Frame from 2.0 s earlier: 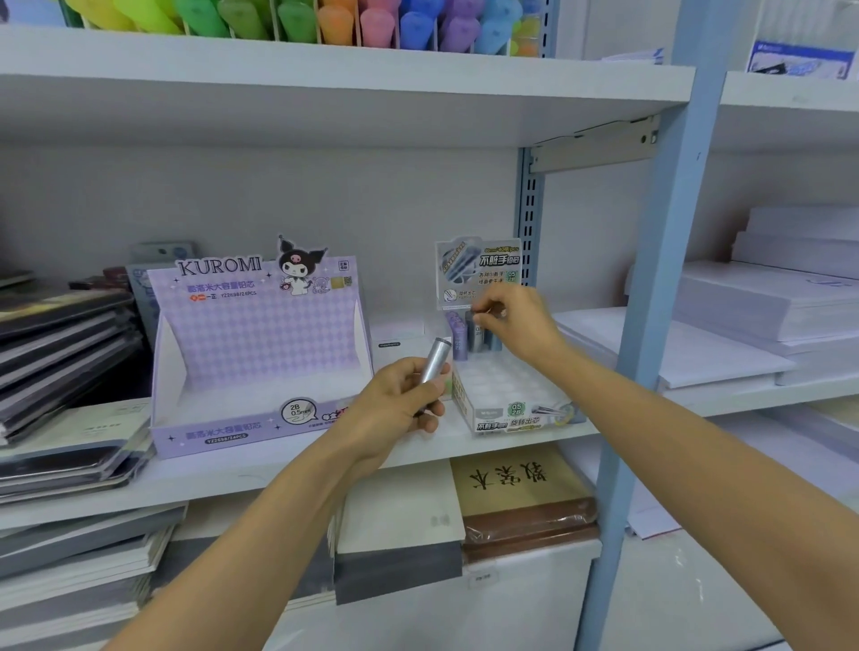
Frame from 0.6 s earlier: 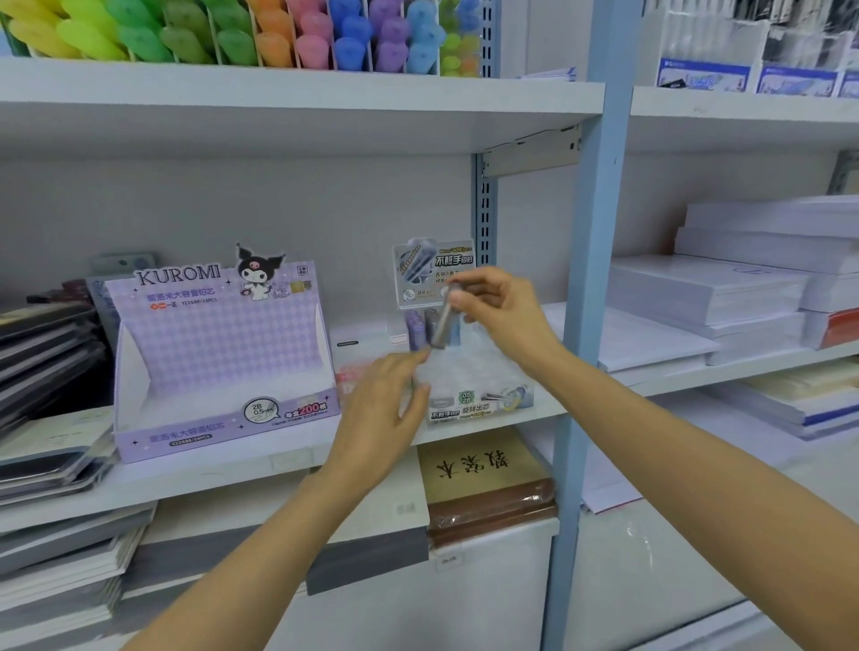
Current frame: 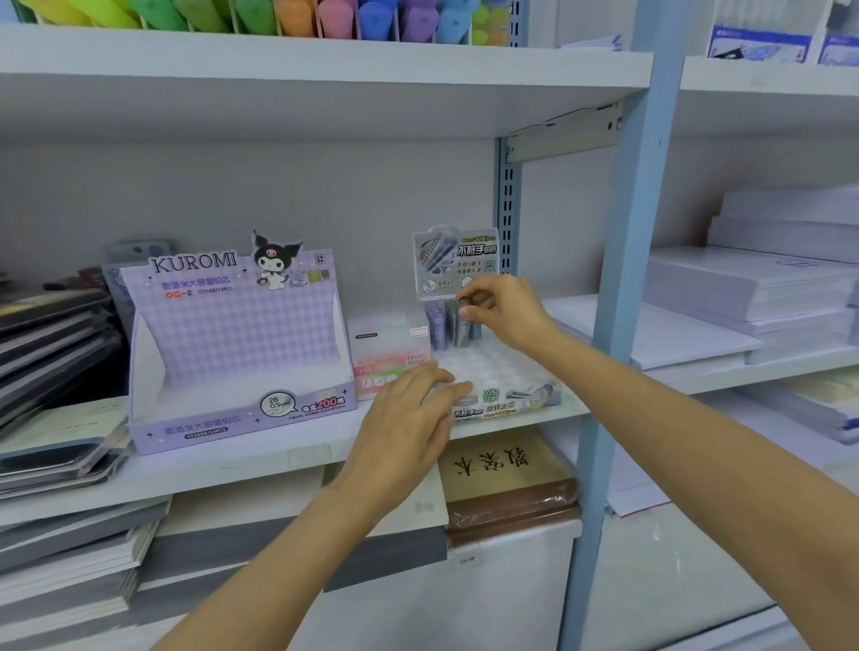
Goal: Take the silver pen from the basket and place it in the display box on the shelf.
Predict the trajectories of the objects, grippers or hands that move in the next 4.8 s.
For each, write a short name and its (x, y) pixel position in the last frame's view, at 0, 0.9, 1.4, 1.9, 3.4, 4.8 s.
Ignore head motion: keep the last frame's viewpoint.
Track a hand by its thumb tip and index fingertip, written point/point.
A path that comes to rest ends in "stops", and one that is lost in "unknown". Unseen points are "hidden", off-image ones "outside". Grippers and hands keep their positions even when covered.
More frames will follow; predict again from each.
purple pen: hidden hidden hidden hidden outside (423, 591)
blue pen: hidden hidden hidden hidden outside (392, 592)
silver pen: hidden hidden hidden outside outside (369, 609)
left hand: (448, 410)/(464, 381) outside outside outside outside (416, 601)/(427, 603)
right hand: (462, 311)/(459, 297) (438, 650)/(436, 650) outside outside outside (425, 583)/(407, 582)

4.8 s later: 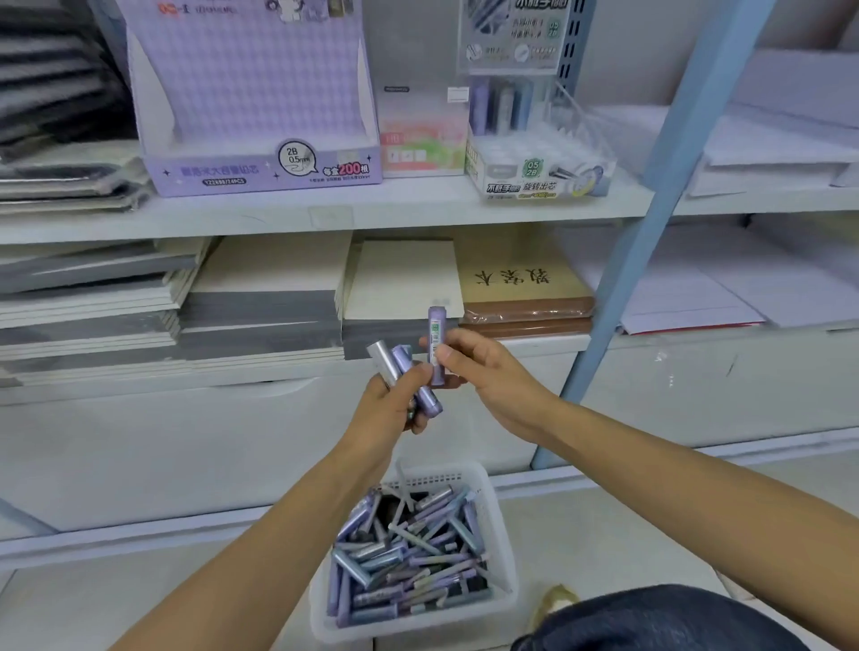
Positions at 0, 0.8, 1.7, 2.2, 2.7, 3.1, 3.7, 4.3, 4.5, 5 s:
purple pen: (438, 344) (505, 89) (482, 108) (483, 99) (485, 88) (487, 77) stops
purple pen: (417, 381) (430, 159) (410, 127) (435, 129) (458, 93) (448, 78) (501, 63) (491, 108) (491, 113) (495, 101)
blue pen: (407, 356) hidden hidden hidden (391, 81) (387, 56) (420, 81) (426, 111) (430, 116) (473, 113)
silver pen: (385, 365) (387, 123) (385, 115) (406, 117) (362, 85) (362, 62) (395, 85) (396, 110) (400, 115) (412, 100)
left hand: (428, 364)/(438, 369) (460, 113)/(462, 156) (427, 120)/(426, 131) (450, 123)/(453, 133) (413, 78)/(430, 111) (430, 62)/(428, 83) (441, 89)/(439, 107) (436, 117)/(445, 116) (441, 119)/(444, 120) (462, 100)/(480, 112)
right hand: (439, 349)/(421, 349) (544, 39)/(539, 31) (476, 73)/(485, 71) (447, 63)/(439, 58) (466, 96)/(470, 80) (469, 76)/(449, 111) (519, 27)/(512, 17) (500, 80)/(497, 66) (495, 103)/(493, 96) (493, 80)/(483, 71)

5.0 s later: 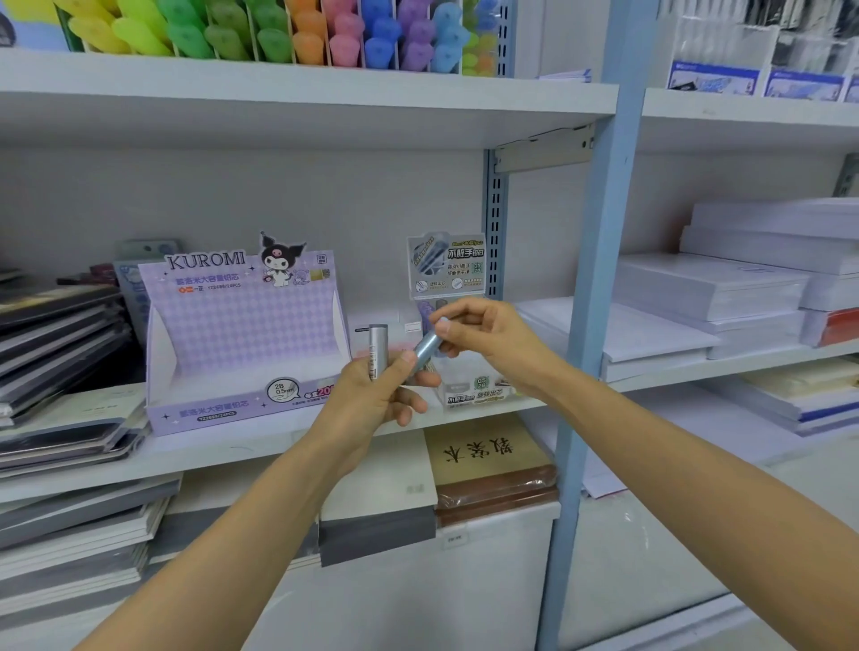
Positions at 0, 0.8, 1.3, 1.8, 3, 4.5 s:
blue pen: (424, 353) (441, 345) (471, 331) (469, 309) hidden (468, 327)
silver pen: (377, 350) (391, 338) (419, 324) (412, 336) (439, 322) (455, 324)
left hand: (415, 350)/(429, 352) (436, 334)/(433, 335) (440, 318)/(436, 343) (412, 334)/(425, 349) (432, 345)/(433, 322) (453, 406)/(468, 364)
right hand: (437, 330)/(429, 322) (470, 328)/(462, 352) (472, 329)/(459, 285) (472, 303)/(477, 285) (462, 321)/(461, 324) (460, 311)/(455, 301)

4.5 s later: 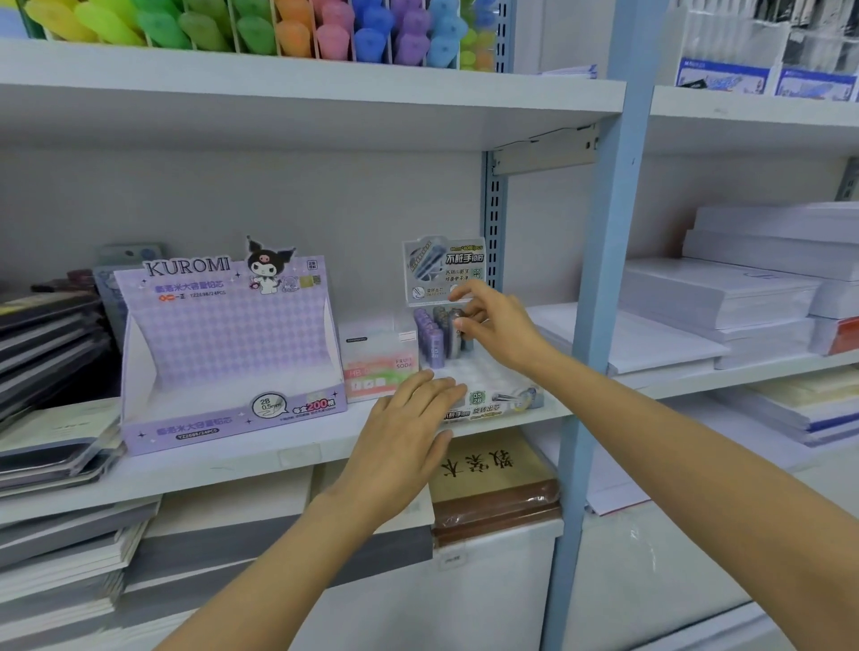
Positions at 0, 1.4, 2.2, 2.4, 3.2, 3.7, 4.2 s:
blue pen: hidden outside outside outside (352, 639) (393, 563) (468, 387)
purple pen: hidden hidden outside outside outside (343, 545) hidden
blue pen: hidden hidden outside outside outside (327, 549) (396, 447)
left hand: (451, 422)/(467, 377) outside outside outside outside/(343, 640) (384, 542)/(383, 542) (425, 440)/(438, 417)
right hand: (458, 319)/(453, 309) outside outside outside (360, 635)/outside (392, 511)/(375, 500) (479, 347)/(465, 335)

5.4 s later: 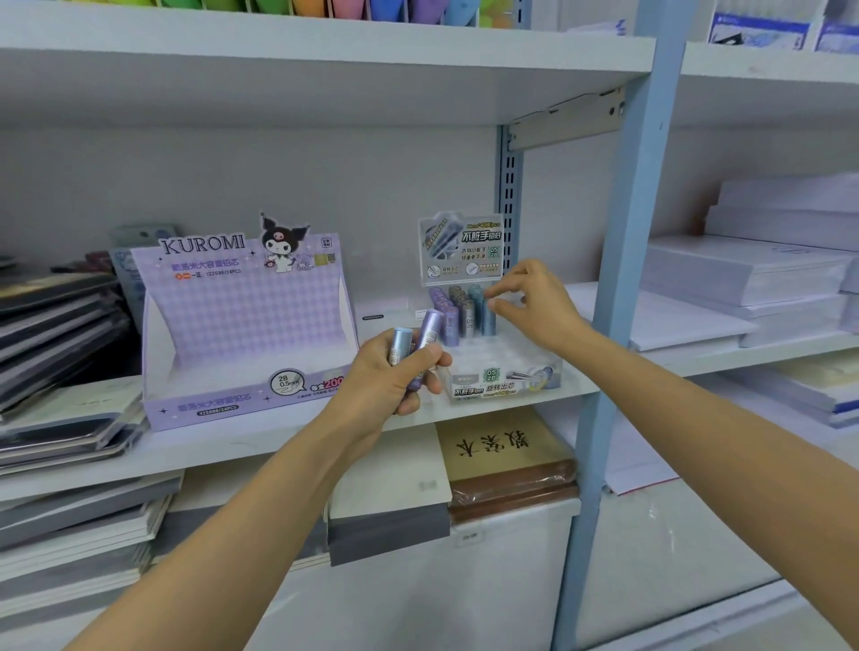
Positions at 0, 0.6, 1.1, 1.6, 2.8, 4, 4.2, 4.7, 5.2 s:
purple pen: (425, 344) (439, 319) (433, 342) (462, 318) hidden (459, 330) stops
blue pen: (400, 348) (375, 338) (375, 346) (378, 369) (423, 345) (522, 302) (514, 307) (501, 317) (495, 312)
left hand: (439, 343)/(437, 343) (440, 339)/(432, 321) (423, 336)/(424, 340) (384, 343)/(413, 346) (410, 353)/(430, 369) (488, 401)/(480, 346) (473, 420)/(482, 364) (468, 417)/(482, 366) (410, 461)/(421, 418)
right hand: (491, 300)/(487, 292) (478, 312)/(466, 304) (450, 314)/(433, 301) (472, 290)/(467, 271) (437, 353)/(414, 310) (535, 285)/(533, 267) (528, 292)/(526, 276) (502, 305)/(502, 290) (461, 372)/(452, 360)

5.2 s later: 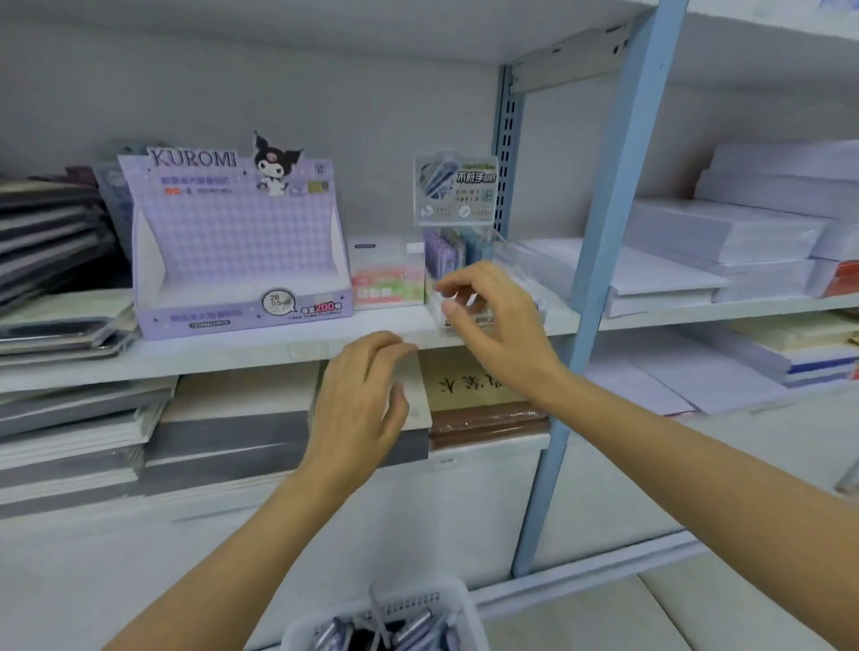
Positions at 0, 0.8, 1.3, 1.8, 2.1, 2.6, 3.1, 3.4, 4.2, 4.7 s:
silver pen: hidden (318, 647) outside outside outside outside (280, 590) (308, 475) (358, 304) (367, 304)
purple pen: hidden outside outside outside outside outside (300, 596) (328, 480) (382, 307) (395, 303)
purple pen: hidden outside outside outside outside outside (347, 568) (374, 446) (452, 267) (454, 274)
left hand: (393, 383)/(406, 345) outside outside outside outside outside (321, 579)/(313, 608) (350, 462)/(350, 476) (396, 310)/(402, 300) (402, 306)/(406, 302)
right hand: (447, 301)/(439, 289) (324, 648)/(341, 618) (317, 643)/(325, 637) outside outside outside (355, 571)/(345, 543) (390, 435)/(389, 417) (461, 255)/(454, 234) (456, 267)/(460, 255)

